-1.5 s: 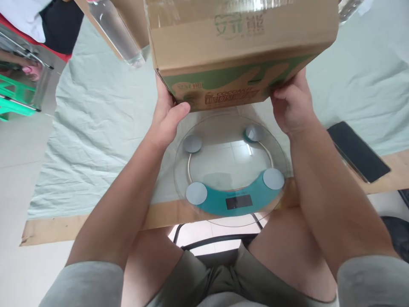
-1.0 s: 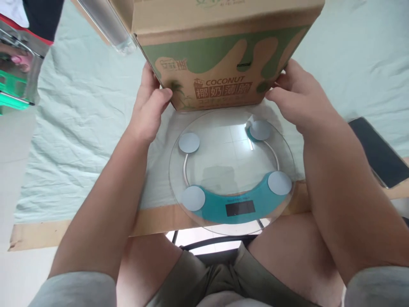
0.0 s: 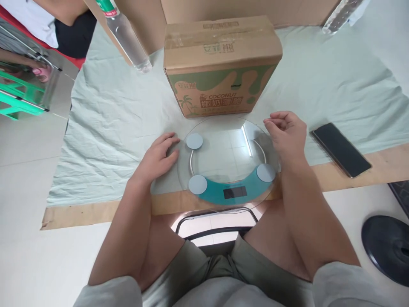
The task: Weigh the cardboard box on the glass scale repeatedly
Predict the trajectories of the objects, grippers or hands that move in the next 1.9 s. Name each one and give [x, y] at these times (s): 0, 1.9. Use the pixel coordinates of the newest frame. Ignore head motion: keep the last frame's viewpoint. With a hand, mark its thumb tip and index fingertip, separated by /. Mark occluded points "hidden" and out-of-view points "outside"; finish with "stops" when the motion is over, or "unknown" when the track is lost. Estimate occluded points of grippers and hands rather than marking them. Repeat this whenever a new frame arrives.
left hand: [178, 150]/[181, 141] [182, 101]/[165, 61]
right hand: [265, 119]/[270, 118] [262, 113]/[288, 52]

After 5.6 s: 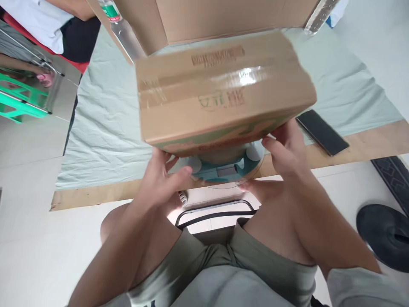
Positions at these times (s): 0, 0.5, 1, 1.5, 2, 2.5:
brown and green cardboard box: [222, 98] [200, 60] [203, 64] stops
left hand: [190, 164]/[177, 132] [178, 89]/[168, 70] [169, 104]/[167, 93] [163, 141]/[154, 152] [168, 145]/[155, 151] [166, 146]/[155, 153]
right hand: [259, 135]/[265, 123] [237, 85]/[236, 68] [247, 89]/[244, 80] [277, 105]/[285, 123] [281, 102]/[289, 120] [279, 108]/[286, 117]

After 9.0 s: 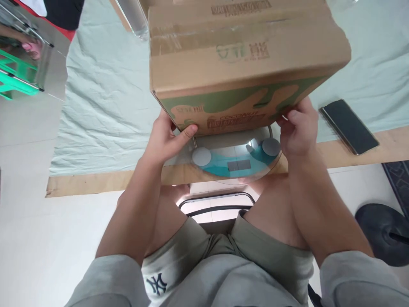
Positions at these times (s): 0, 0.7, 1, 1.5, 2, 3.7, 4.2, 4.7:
brown and green cardboard box: [242, 67] [222, 47] [224, 42] [227, 20] [227, 20] [227, 20] [221, 62] [239, 51]
left hand: [196, 131]/[188, 109] [183, 64]/[184, 45] [188, 62]/[186, 50] [173, 117]/[163, 124] [171, 137]/[156, 141] [161, 111]/[155, 118] [180, 50]/[184, 41] [187, 123]/[183, 55]
right hand: [283, 118]/[281, 102] [262, 66]/[258, 35] [263, 68]/[261, 38] [316, 105]/[323, 129] [302, 102]/[315, 118] [296, 86]/[304, 89] [264, 60]/[256, 36] [294, 82]/[311, 33]

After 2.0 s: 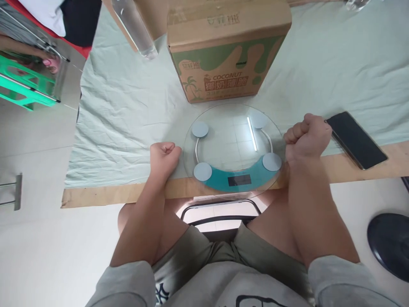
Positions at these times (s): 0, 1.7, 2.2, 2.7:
brown and green cardboard box: [228, 45] [228, 45] [222, 80] [233, 98]
left hand: [175, 152]/[161, 157] [166, 129]/[159, 137] [183, 72]/[187, 62] [186, 168]/[184, 93]
right hand: [303, 120]/[317, 135] [297, 103]/[305, 108] [264, 76]/[256, 54] [292, 107]/[305, 68]

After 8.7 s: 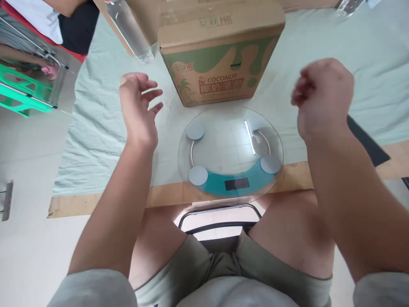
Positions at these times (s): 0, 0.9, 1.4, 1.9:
left hand: [136, 81]/[146, 82] [175, 150]/[161, 161] [160, 128]/[159, 137] [184, 76]/[170, 56]
right hand: [298, 83]/[303, 78] [289, 121]/[306, 130] [290, 104]/[296, 104] [257, 88]/[268, 42]

